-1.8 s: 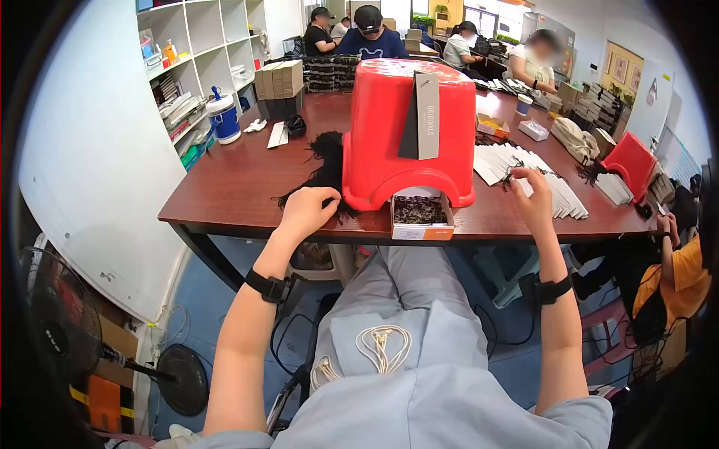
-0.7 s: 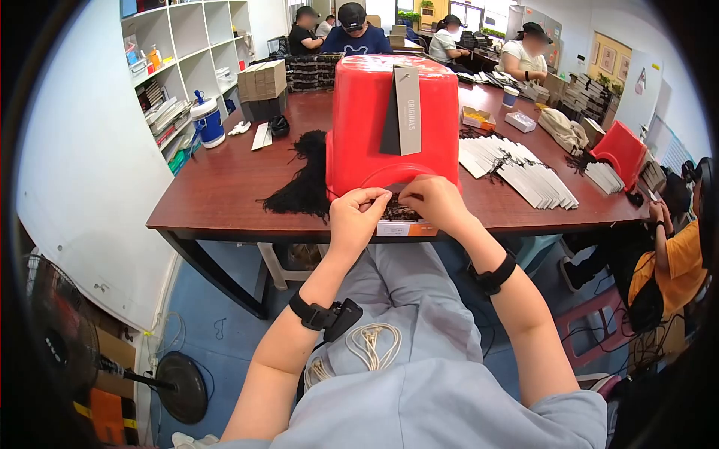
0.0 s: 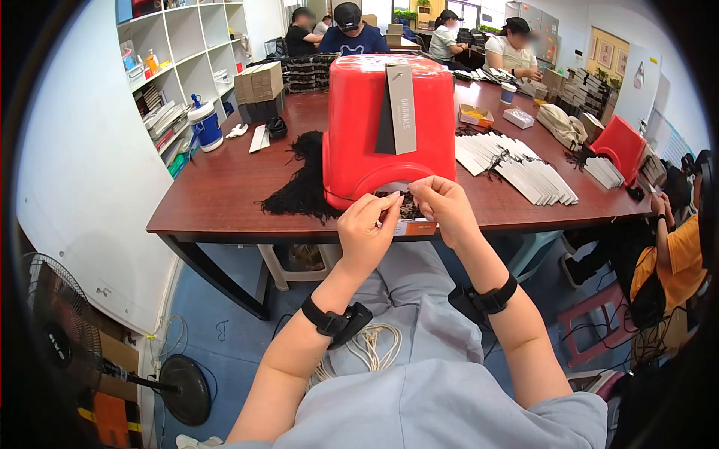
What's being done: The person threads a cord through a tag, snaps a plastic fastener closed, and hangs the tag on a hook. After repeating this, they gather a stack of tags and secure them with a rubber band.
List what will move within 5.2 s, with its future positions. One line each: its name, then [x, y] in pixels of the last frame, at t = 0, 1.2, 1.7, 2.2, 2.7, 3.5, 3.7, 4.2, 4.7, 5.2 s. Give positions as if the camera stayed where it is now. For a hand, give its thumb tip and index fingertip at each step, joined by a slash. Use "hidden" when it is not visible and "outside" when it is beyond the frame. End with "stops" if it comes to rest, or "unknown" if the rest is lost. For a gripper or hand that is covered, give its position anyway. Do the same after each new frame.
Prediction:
black cord: [346, 199] [341, 200] [348, 203] [417, 257] [391, 260] [384, 263] [385, 261] [415, 255] [412, 252] [411, 259]
small black fastener: [408, 192] [407, 195] [406, 202] [421, 228] [411, 254] [393, 300] [392, 300] hidden hidden hidden
left hand: [397, 202]/[394, 196] [393, 205]/[394, 196] [399, 210]/[399, 203] [395, 289]/[397, 291] [370, 249]/[379, 249] [364, 225]/[373, 219] [365, 224]/[376, 219] [405, 264]/[415, 269] [405, 263]/[414, 258] [408, 258]/[410, 254]
right hand: [414, 185]/[413, 190] [412, 189]/[410, 195] [412, 201]/[410, 202] [425, 224]/[409, 235] [403, 266]/[392, 274] [403, 302]/[400, 295] [403, 306]/[400, 298] [432, 247]/[418, 230] [425, 245]/[413, 242] [420, 252]/[410, 249]

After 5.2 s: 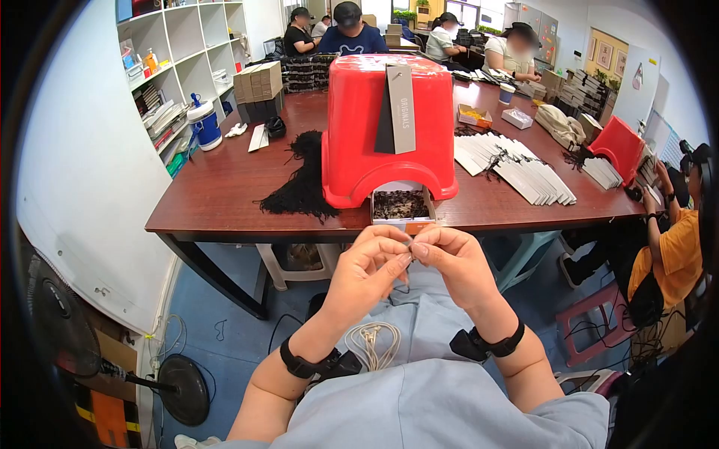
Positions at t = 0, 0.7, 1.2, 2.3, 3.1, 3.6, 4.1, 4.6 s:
black cord: [410, 258] [417, 243] hidden [399, 261] [427, 257] [426, 256] [424, 257] [420, 276]
left hand: [408, 257]/[409, 253] [413, 250]/[415, 238] [426, 259]/[429, 258] [411, 257]/[412, 252] [410, 259]/[416, 257] [410, 257]/[416, 255] [411, 260]/[417, 251] [416, 290]/[428, 254]
right hand: [419, 251]/[410, 248] [432, 230]/[432, 226] [425, 247]/[413, 249] [416, 252]/[422, 244] [435, 261]/[438, 236] [431, 258]/[427, 242] [432, 256]/[430, 248] [445, 248]/[446, 240]

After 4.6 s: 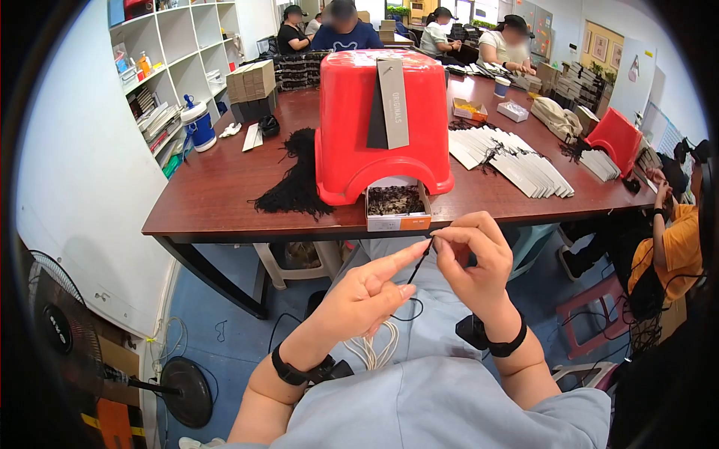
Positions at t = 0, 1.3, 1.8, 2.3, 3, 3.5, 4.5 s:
grey and black paper tag set: [392, 103] [398, 104] [397, 104] [394, 104] [391, 140] [391, 189] [385, 266]
black cord: [415, 273] [436, 156] [396, 73] [404, 82] [410, 102] [419, 102] [433, 169]
left hand: [410, 287]/[422, 250] [398, 103]/[392, 110] [391, 89]/[392, 98] [391, 80]/[384, 69] [391, 120]/[389, 107] [395, 162]/[393, 147] [386, 238]/[389, 217]
right hand: [440, 244]/[440, 235] [444, 141]/[436, 150] [399, 55]/[393, 65] [420, 90]/[410, 93] [396, 72]/[395, 80] [457, 78]/[440, 48] [474, 129]/[468, 118]

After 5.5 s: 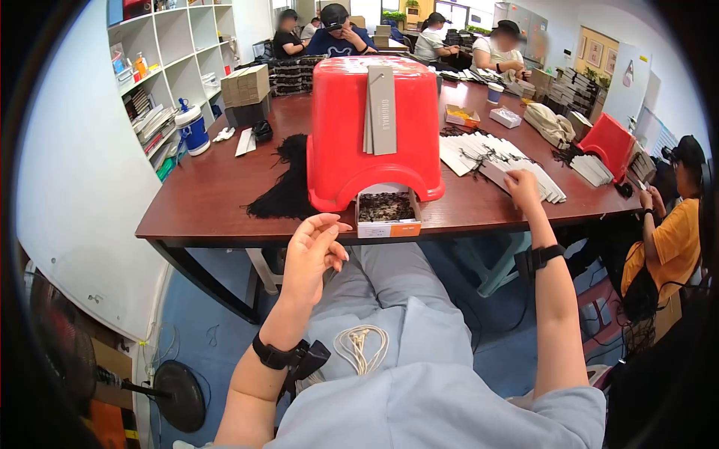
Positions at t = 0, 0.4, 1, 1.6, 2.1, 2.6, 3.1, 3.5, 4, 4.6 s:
black cord: hidden hidden hidden [318, 186] [314, 196] [317, 196] [319, 197] [360, 197] [353, 224] [352, 225]
left hand: [332, 227]/[336, 218] [290, 201]/[294, 191] [304, 201]/[303, 199] [381, 197]/[378, 194] [370, 200]/[369, 200] [372, 200]/[369, 198] [373, 200]/[370, 196] [360, 201]/[360, 199] [348, 227]/[349, 222] [348, 229]/[347, 226]
right hand: [505, 179]/[508, 172] [508, 181]/[513, 166] [510, 181]/[513, 172] [394, 213]/[393, 199] [390, 190]/[391, 186] [392, 192]/[389, 185] [388, 197]/[386, 185] [391, 215]/[390, 206] [379, 310]/[375, 305] [372, 284]/[372, 277]

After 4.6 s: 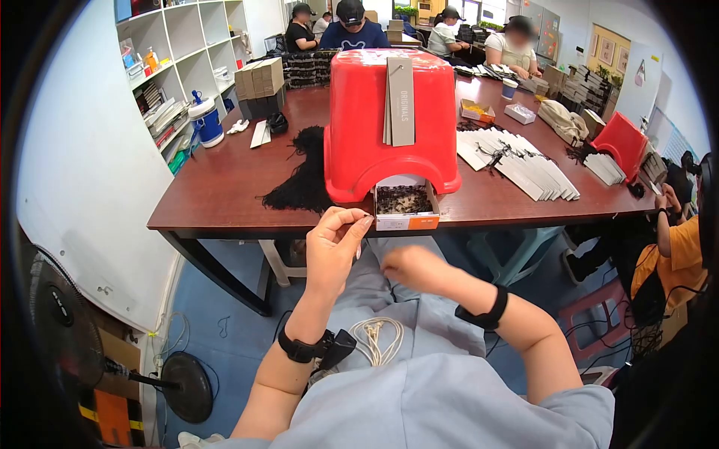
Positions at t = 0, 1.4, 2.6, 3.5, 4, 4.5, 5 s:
black cord: [372, 217] [381, 221] [383, 217] [390, 256] [386, 256] [389, 252] [416, 243]
small black fastener: hidden hidden [413, 197] [401, 260] [394, 292] [396, 281] hidden
left hand: [368, 220]/[367, 217] [376, 232]/[377, 229] [375, 231]/[376, 227] [378, 247]/[392, 248] [365, 216]/[373, 213] [369, 214]/[383, 209] [403, 249]/[413, 247]
right hand: [388, 277]/[389, 270] [401, 310]/[399, 310] [431, 194]/[429, 190] [396, 267]/[388, 285] [403, 289]/[397, 283] [405, 284]/[398, 278] [426, 242]/[412, 225]

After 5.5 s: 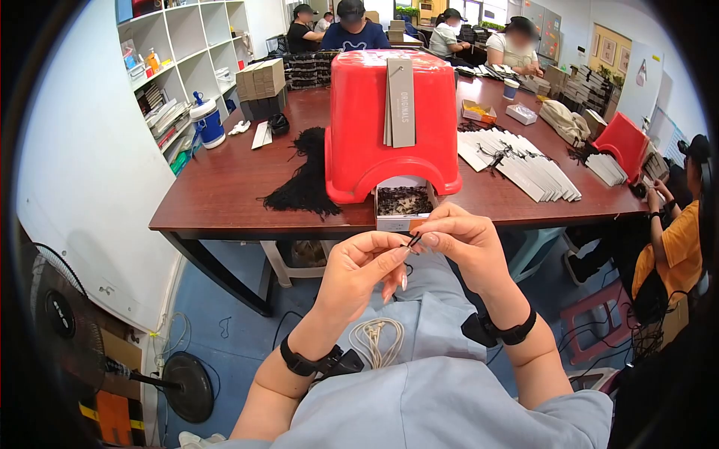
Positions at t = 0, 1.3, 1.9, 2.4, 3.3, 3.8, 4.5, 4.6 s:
black cord: [411, 244] [414, 270] [417, 257] [407, 262] [419, 248] [421, 247] [412, 299] [415, 299]
left hand: [397, 251]/[407, 243] [413, 254]/[415, 243] [412, 259]/[415, 255] [407, 246]/[407, 239] [407, 252]/[407, 244] [408, 259]/[407, 240] [420, 252]/[430, 234] [420, 254]/[430, 236]
right hand: [426, 240]/[415, 231] [417, 243]/[408, 247] [427, 239]/[423, 227] [418, 248]/[418, 237] [425, 255]/[419, 242] [432, 248]/[430, 240] [419, 281]/[402, 257] [409, 280]/[395, 275]

